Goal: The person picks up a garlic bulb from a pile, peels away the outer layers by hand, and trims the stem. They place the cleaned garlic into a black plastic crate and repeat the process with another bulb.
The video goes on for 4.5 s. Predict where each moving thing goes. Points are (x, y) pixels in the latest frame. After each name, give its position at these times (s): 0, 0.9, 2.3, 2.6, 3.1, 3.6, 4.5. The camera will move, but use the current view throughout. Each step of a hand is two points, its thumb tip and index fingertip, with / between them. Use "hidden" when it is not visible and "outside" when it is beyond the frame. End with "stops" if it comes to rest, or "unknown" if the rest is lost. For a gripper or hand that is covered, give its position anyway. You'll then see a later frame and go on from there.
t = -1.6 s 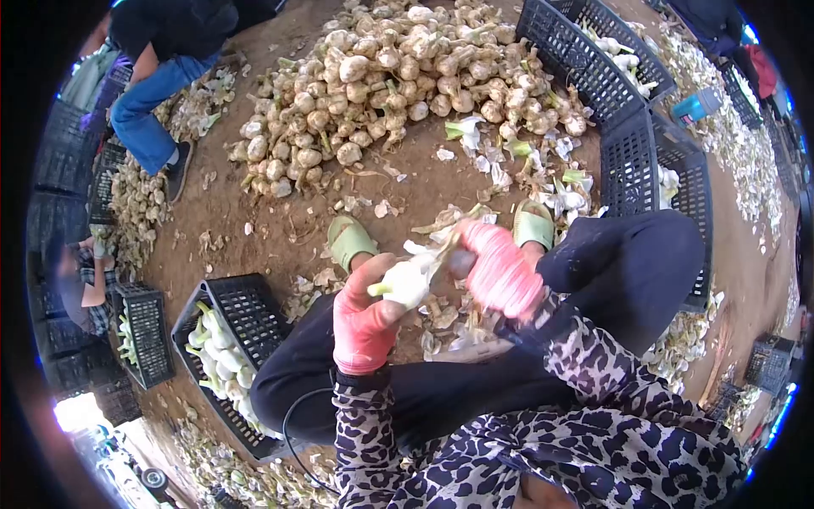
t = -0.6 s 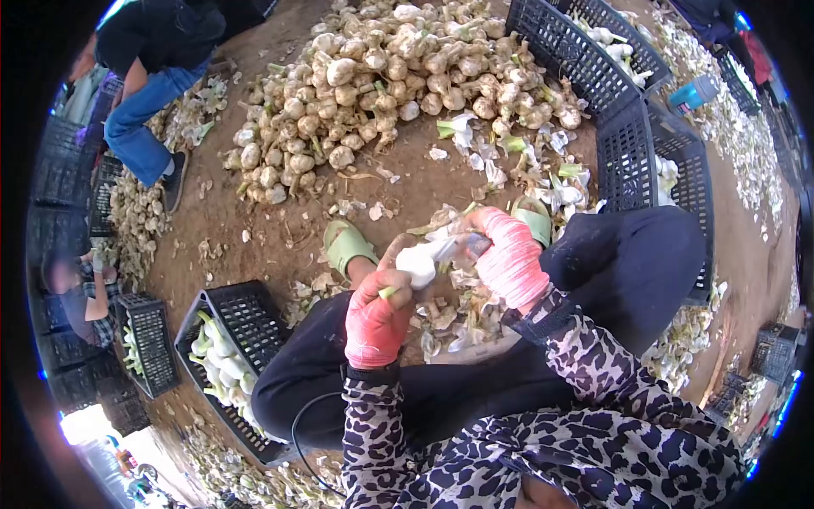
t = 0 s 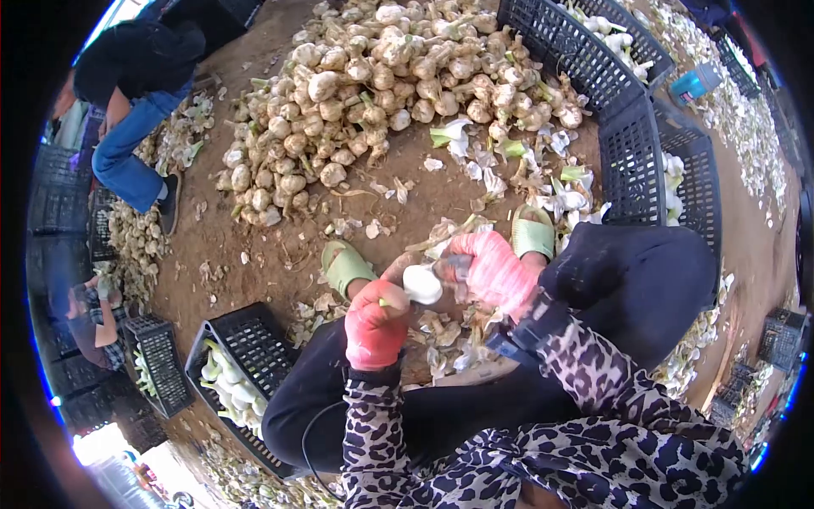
garlic bulb with green stem: hidden (366, 130) (379, 344) (385, 351) (422, 362) (400, 290) hidden
small garlic bulb with green stem: hidden hidden (388, 169) (388, 169) (388, 169) (388, 169) (413, 167)
small metal peeling knife: (454, 267) hidden (459, 348) (457, 325) (454, 341) (494, 245) (563, 168)
left hand: (397, 312)/(390, 316) (374, 125)/(365, 129) (337, 351)/(376, 315) (378, 370)/(369, 314) (429, 397)/(393, 282) (364, 272)/(385, 256) (415, 172)/(414, 158)
right hand: (435, 273)/(440, 268) (554, 103)/(545, 105) (425, 353)/(422, 339) (436, 322)/(438, 308) (435, 352)/(434, 328) (494, 220)/(487, 218) (565, 150)/(547, 149)

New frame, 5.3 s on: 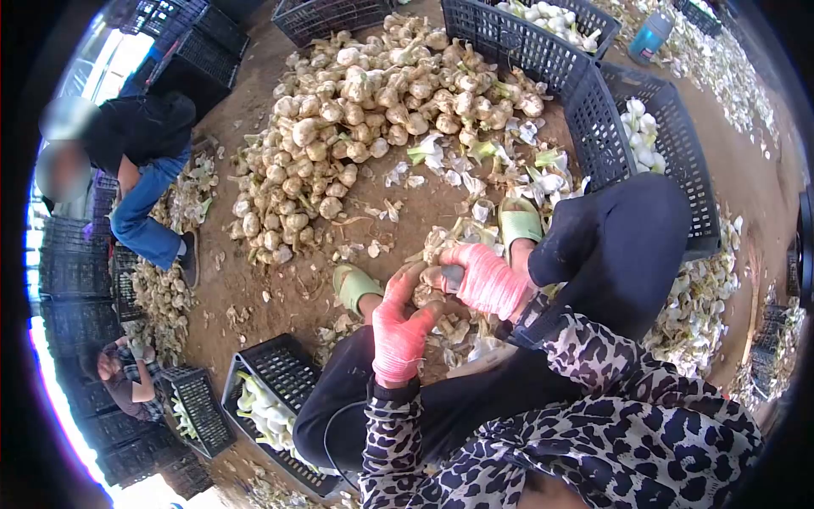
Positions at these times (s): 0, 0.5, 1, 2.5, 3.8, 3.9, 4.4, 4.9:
small garlic bulb with green stem: (426, 289) (410, 311) (402, 305) (400, 317) (412, 296) (416, 280) (424, 223) (453, 173)
small metal peeling knife: (449, 276) (435, 292) (429, 298) (440, 303) (441, 293) (444, 284) (456, 236) (462, 182)
left hand: (435, 304)/(417, 266) (423, 326)/(408, 288) (394, 321)/(374, 288) (398, 337)/(388, 300) (398, 287)/(409, 267) (408, 271)/(410, 256) (399, 216)/(410, 211) (432, 162)/(440, 168)
right hand: (429, 279)/(440, 277) (411, 293)/(420, 283) (411, 292)/(414, 281) (426, 313)/(421, 295) (427, 295)/(418, 277) (435, 279)/(427, 261) (442, 222)/(454, 218) (454, 178)/(454, 169)

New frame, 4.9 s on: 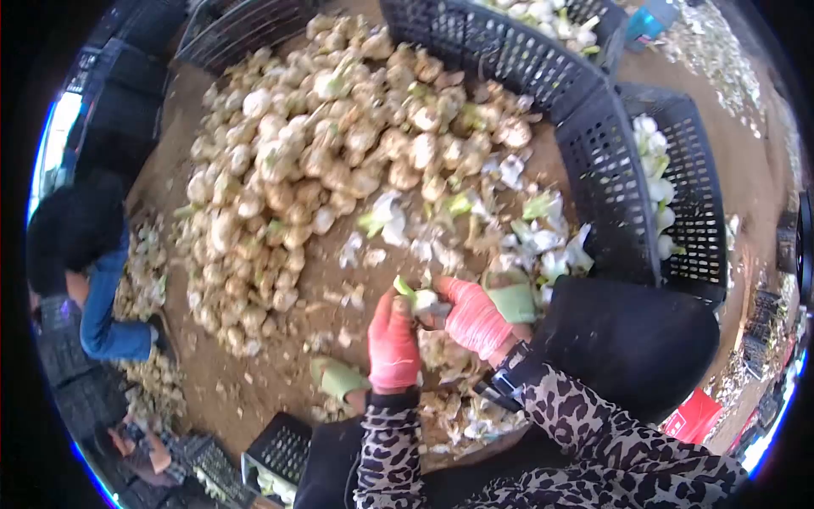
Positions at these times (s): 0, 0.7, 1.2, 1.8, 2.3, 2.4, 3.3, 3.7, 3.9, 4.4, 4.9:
large garlic bulb with thick stem: hidden hidden hidden (412, 500) (425, 505) (426, 503) outside outside outside (390, 497) outside
small metal peeling knife: (436, 309) hidden hidden (443, 482) (443, 482) (449, 478) (463, 490) (469, 495) (451, 508) outside (454, 456)

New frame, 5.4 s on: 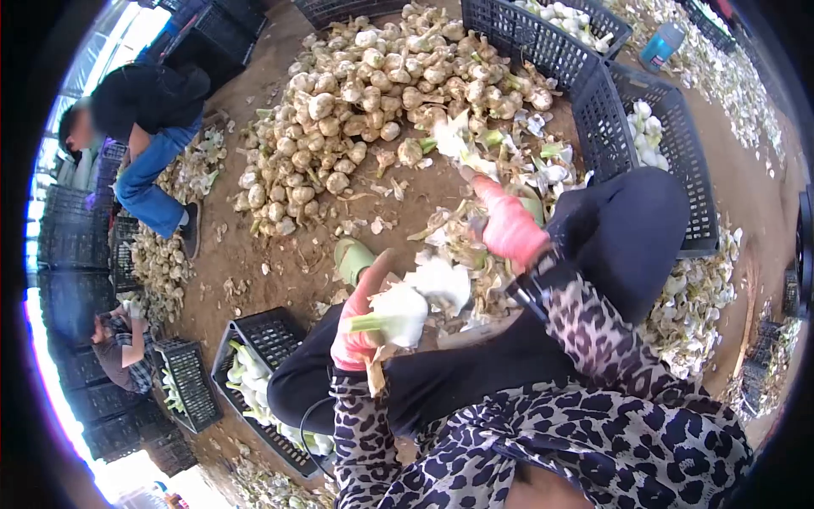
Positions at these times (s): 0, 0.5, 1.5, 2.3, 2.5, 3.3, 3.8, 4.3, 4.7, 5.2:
large garlic bulb with thick stem: (398, 316) (425, 227) (397, 270) (410, 220) (459, 94) hidden hidden hidden hidden hidden
round garlic bulb: hidden hidden hidden hidden hidden (463, 98) (458, 236) (419, 273) (403, 272) (410, 281)
small metal peeling knife: (477, 227) (444, 269) (440, 260) (463, 239) (494, 213) (493, 190) (476, 220) (457, 253) (443, 259) (440, 267)
left hand: (378, 322)/(391, 258) (354, 273)/(384, 248) (393, 251)/(422, 253) (382, 204)/(405, 204) (410, 78)/(435, 90) (463, 107)/(464, 93) (472, 257)/(446, 207) (420, 300)/(409, 246) (420, 283)/(398, 248) (381, 268)/(407, 250)
right hand: (470, 217)/(469, 177) (433, 264)/(434, 249) (428, 258)/(423, 255) (460, 236)/(459, 225) (490, 208)/(489, 208) (484, 184)/(485, 186) (459, 217)/(460, 216) (441, 248)/(442, 238) (430, 263)/(434, 251) (432, 273)/(427, 253)

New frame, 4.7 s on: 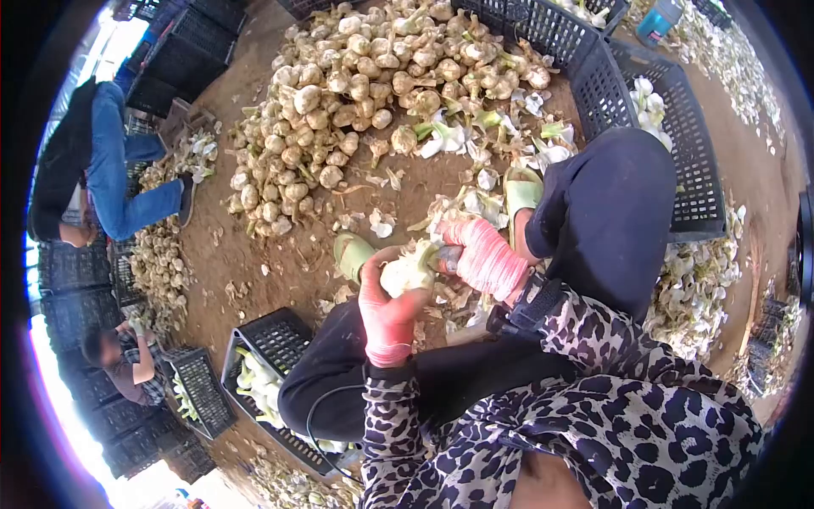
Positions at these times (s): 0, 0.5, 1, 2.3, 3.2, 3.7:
round garlic bulb: (406, 276) (414, 285) (417, 275) (400, 172) (49, 175) hidden
small metal peeling knife: (448, 257) (445, 266) (454, 267) (460, 204) (69, 134) hidden
left hand: (426, 288)/(399, 250) (382, 276)/(409, 251) (428, 292)/(403, 254) (390, 165)/(400, 181) unknown
right hand: (434, 263)/(437, 249) (437, 273)/(430, 251) (442, 275)/(443, 252) (455, 192)/(460, 199) (69, 146)/(86, 127) unknown

